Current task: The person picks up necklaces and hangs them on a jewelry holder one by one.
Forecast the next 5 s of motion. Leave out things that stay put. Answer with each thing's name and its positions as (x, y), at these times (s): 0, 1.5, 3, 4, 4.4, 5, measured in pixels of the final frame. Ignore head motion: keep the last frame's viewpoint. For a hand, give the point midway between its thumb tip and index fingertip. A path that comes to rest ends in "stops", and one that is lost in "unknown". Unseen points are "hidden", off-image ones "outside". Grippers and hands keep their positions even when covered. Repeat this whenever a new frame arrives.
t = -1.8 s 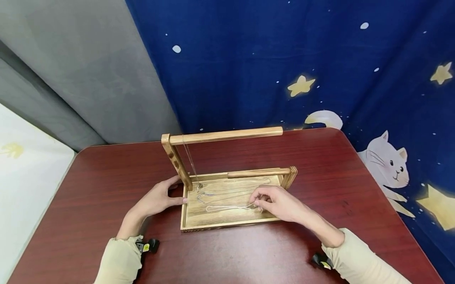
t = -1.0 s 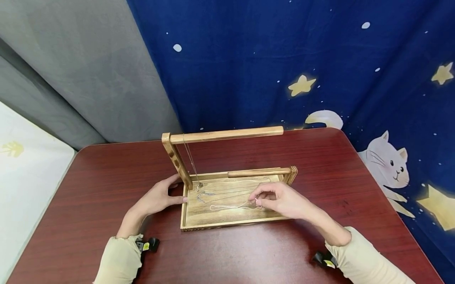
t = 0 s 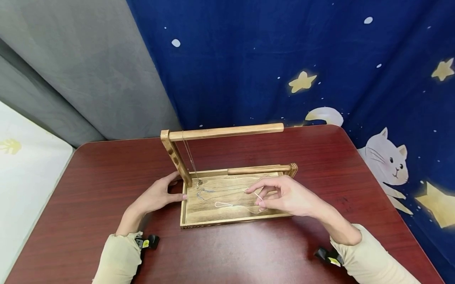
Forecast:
pale silver chain necklace: (243, 205) (270, 188) (309, 165) (299, 149) (291, 147) (283, 145)
right hand: (248, 200) (272, 176) (319, 153) (306, 131) (298, 126) (286, 121)

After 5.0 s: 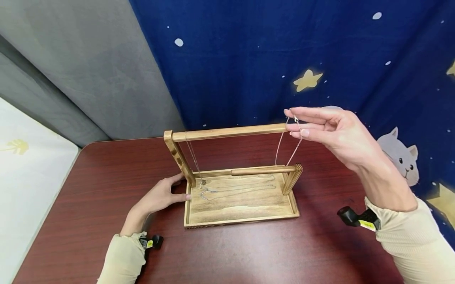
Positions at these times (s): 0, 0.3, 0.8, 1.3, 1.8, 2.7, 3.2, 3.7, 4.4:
pale silver chain necklace: (288, 145) (283, 145) (271, 144) (259, 144) (246, 147) (224, 155) (215, 157) (208, 157) (207, 158)
right hand: (291, 121) (284, 120) (270, 120) (256, 122) (239, 127) (214, 132) (203, 135) (193, 141) (198, 149)

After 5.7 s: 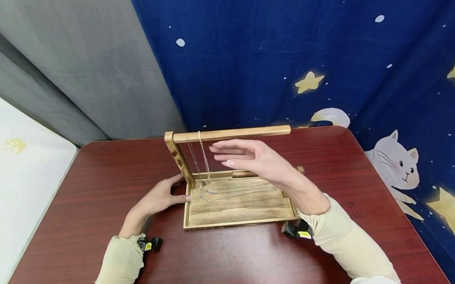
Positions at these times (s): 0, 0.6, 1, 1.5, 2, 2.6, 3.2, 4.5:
right hand: (215, 154) (228, 157) (238, 160) (250, 164) (254, 172) (257, 185) (257, 187) (253, 188)

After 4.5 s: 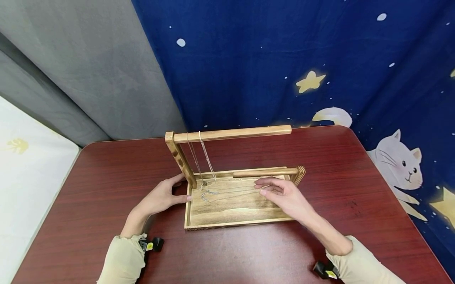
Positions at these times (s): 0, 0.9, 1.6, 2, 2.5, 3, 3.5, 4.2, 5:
right hand: (254, 188) (249, 190) (249, 191) (248, 192) (248, 191) (248, 194) stops

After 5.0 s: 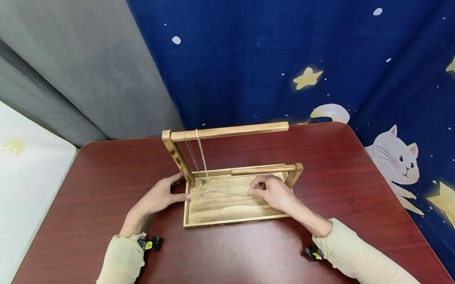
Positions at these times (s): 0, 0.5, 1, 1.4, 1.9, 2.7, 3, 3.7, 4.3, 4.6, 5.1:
thin dark necklace with curved bar pendant: (230, 194) (231, 194) (233, 195) (236, 196) (241, 195) (254, 195) (259, 192) (283, 183) (305, 181) (313, 175) (320, 164)
right hand: (246, 193) (247, 190) (244, 192) (242, 193) (240, 196) (248, 185) (256, 178) (281, 165) (304, 158) (316, 153) (322, 140)

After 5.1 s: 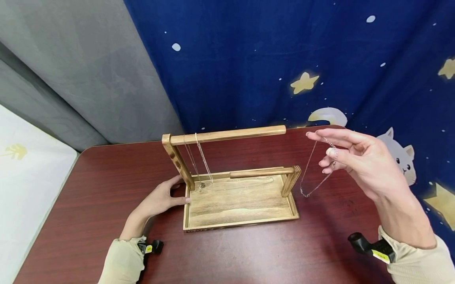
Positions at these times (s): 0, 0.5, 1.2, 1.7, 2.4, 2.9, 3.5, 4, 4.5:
thin dark necklace with curved bar pendant: (316, 166) (302, 155) (291, 149) (277, 148) (263, 150) (253, 151) (237, 156) (229, 156) (214, 159)
right hand: (319, 142) (305, 132) (289, 121) (277, 120) (258, 122) (242, 126) (226, 129) (213, 132) (208, 143)

